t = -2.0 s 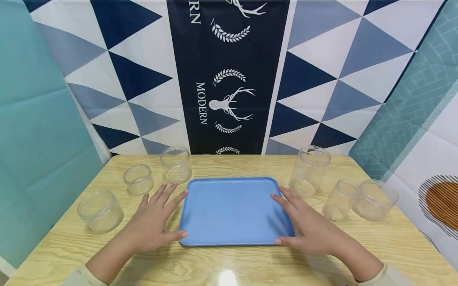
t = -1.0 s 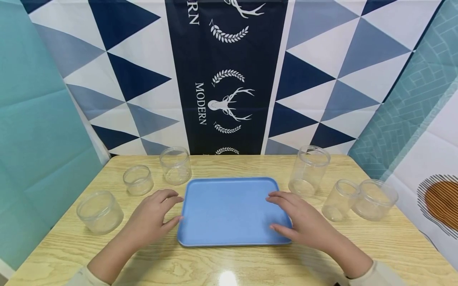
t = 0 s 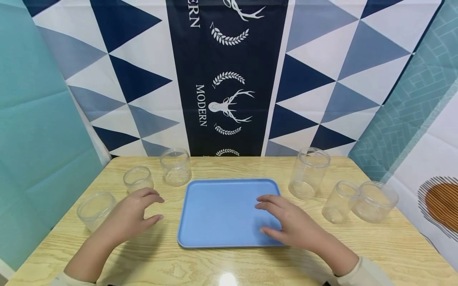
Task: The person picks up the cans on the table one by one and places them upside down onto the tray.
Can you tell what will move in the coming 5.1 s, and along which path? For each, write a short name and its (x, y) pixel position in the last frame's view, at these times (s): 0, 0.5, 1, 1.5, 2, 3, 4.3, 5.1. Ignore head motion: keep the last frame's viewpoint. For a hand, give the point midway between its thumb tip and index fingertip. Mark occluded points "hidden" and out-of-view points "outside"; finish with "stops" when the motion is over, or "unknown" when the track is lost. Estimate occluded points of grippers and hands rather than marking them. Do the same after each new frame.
short wide clear plastic jar: (99, 212) (99, 212) (99, 212) (99, 212) (99, 212) (99, 212) (103, 212) (118, 207)
left hand: (170, 211) (154, 207) (135, 206) (121, 206) (116, 206) (114, 203) (119, 203) (131, 198)
right hand: (266, 220) (262, 221) (254, 222) (246, 226) (236, 229) (217, 228) (200, 232) (197, 225)

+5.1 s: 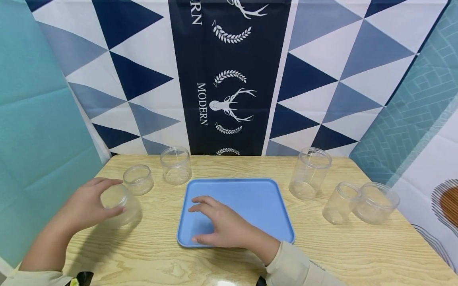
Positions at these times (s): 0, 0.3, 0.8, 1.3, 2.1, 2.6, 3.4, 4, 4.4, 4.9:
short wide clear plastic jar: (118, 206) (125, 202) (136, 199) (145, 199) (170, 204) (186, 206) (210, 213) (222, 216) (230, 214) (243, 210)
left hand: (131, 196) (137, 195) (146, 193) (156, 193) (182, 202) (198, 206) (220, 217) (224, 221) (219, 214) (209, 209)
right hand: (197, 224) (197, 221) (200, 215) (204, 208) (214, 204) (227, 199) (234, 200) (243, 204) (253, 204) (265, 200)

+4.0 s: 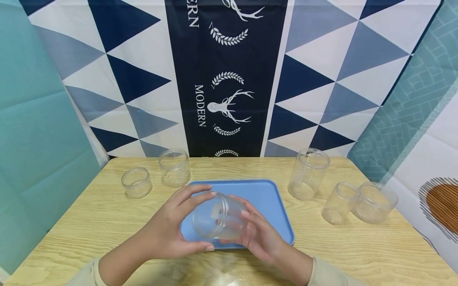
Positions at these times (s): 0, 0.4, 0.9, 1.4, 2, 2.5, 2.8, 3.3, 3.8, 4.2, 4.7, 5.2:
short wide clear plastic jar: (220, 217) (229, 215) (242, 211) (252, 206) (263, 196) (274, 184) (275, 181) (276, 183) (272, 183) (272, 184) (266, 186) (266, 187)
left hand: (223, 221) (218, 215) (208, 210) (202, 213) (192, 215) (189, 220) stops
right hand: (242, 204) (252, 204) (264, 200) (274, 195) (285, 186) (296, 174) (295, 171) (294, 171) (288, 173) (282, 174) (272, 176) (270, 178)

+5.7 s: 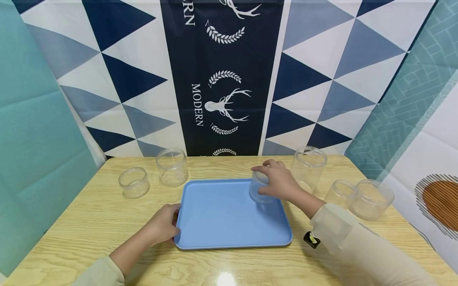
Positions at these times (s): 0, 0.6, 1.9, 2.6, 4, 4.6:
left hand: (188, 218) (189, 219) (189, 216) (201, 218) (225, 230) (238, 230)
right hand: (263, 180) (260, 180) (265, 186) (275, 197) (310, 199) (331, 196)

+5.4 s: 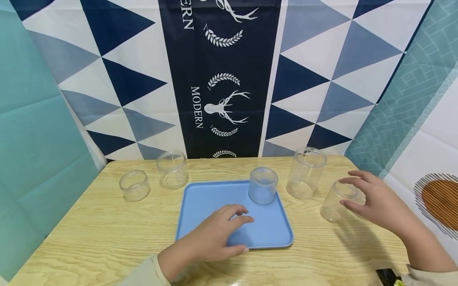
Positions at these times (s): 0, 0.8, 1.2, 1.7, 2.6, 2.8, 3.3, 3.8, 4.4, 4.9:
tall slim clear plastic jar: (339, 202) (338, 202) (337, 205) (337, 208) (330, 207) (327, 208) (319, 209) (310, 212) (290, 213) (278, 215)
left hand: (258, 234) (270, 235) (272, 235) (277, 230) (278, 217) (277, 216) (273, 216) (268, 210) (265, 207) (264, 204)
right hand: (349, 193) (341, 192) (341, 196) (345, 198) (342, 202) (339, 203) (331, 206) (323, 210) (312, 214) (303, 218)

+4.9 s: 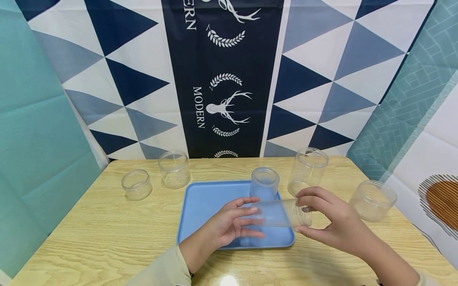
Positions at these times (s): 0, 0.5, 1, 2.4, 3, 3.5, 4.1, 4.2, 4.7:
tall slim clear plastic jar: (280, 214) (273, 213) (263, 209) (230, 199) (221, 194) (219, 192) (224, 189) (226, 187) (231, 182)
left hand: (265, 204) (259, 205) (249, 202) (218, 191) (214, 184) (222, 181) (233, 176) (236, 175) (244, 172)
right hand: (305, 218) (300, 217) (300, 211) (295, 214) (296, 218) stops

